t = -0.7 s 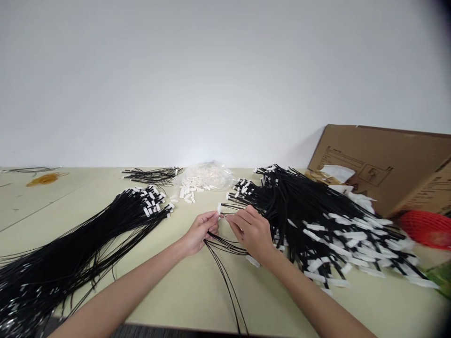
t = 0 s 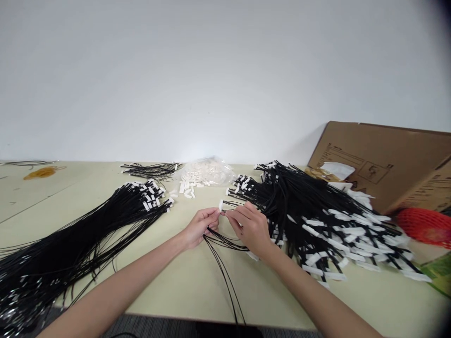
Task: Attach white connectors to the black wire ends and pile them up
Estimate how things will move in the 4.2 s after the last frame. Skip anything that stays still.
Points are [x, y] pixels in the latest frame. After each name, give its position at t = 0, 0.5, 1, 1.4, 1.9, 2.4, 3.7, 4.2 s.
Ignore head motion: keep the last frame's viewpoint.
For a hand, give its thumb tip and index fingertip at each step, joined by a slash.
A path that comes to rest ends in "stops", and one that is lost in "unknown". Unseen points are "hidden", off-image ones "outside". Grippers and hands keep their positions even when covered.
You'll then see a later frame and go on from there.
black wire harness with white connectors: [225, 238] [224, 237] [217, 229] [216, 230] [227, 227] [225, 234] [227, 237] [227, 239]
left hand: [221, 211]/[224, 218] [219, 209]/[223, 215] [217, 206]/[220, 211] [216, 206]/[220, 211] [214, 204]/[218, 210] [217, 207]/[220, 213] [221, 212]/[219, 220] [223, 215]/[227, 223]
right hand: [230, 215]/[229, 221] [231, 214]/[224, 213] [212, 238]/[206, 239] [212, 236]/[204, 239] [269, 188]/[266, 182] [234, 213]/[232, 218] [232, 213]/[231, 220] [231, 215]/[229, 221]

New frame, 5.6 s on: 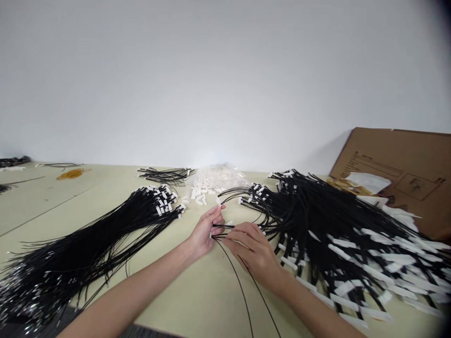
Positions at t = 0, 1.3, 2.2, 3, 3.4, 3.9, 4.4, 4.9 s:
black wire harness with white connectors: [227, 228] [241, 252] [242, 252] [226, 237] [231, 230] [239, 250] [242, 255] [242, 255]
left hand: [222, 206]/[223, 209] [235, 220]/[238, 226] [235, 221]/[240, 228] [222, 207]/[224, 209] [217, 206]/[219, 207] [229, 214]/[234, 220] [233, 220]/[238, 225] [234, 221]/[238, 226]
right hand: [233, 244]/[221, 244] [249, 225]/[244, 227] [248, 228]/[244, 232] [235, 246]/[220, 245] [270, 210]/[260, 212] [250, 225]/[246, 227] [248, 226]/[247, 232] [248, 225]/[246, 232]

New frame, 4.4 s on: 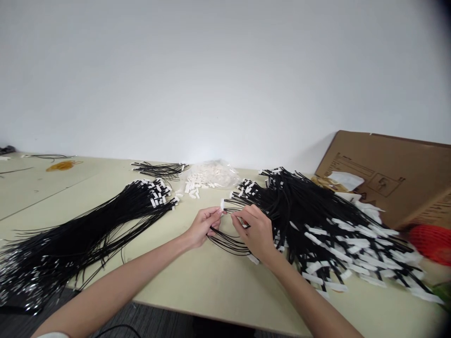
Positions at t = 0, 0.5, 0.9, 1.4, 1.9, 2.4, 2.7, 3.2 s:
black wire harness with white connectors: [229, 240] [229, 241] [229, 243] [231, 242] [233, 244] [234, 245] [240, 206] [290, 194]
left hand: [222, 210]/[227, 215] [223, 211]/[227, 216] [225, 213]/[228, 219] [226, 214]/[230, 219] [226, 217]/[231, 223] [227, 214]/[230, 217] [211, 194]/[209, 202] [234, 164]/[222, 173]
right hand: [235, 215]/[234, 221] [235, 215]/[234, 221] [235, 216]/[234, 222] [233, 215]/[232, 221] [232, 217]/[235, 226] [229, 215]/[236, 219] [322, 190]/[326, 200] outside

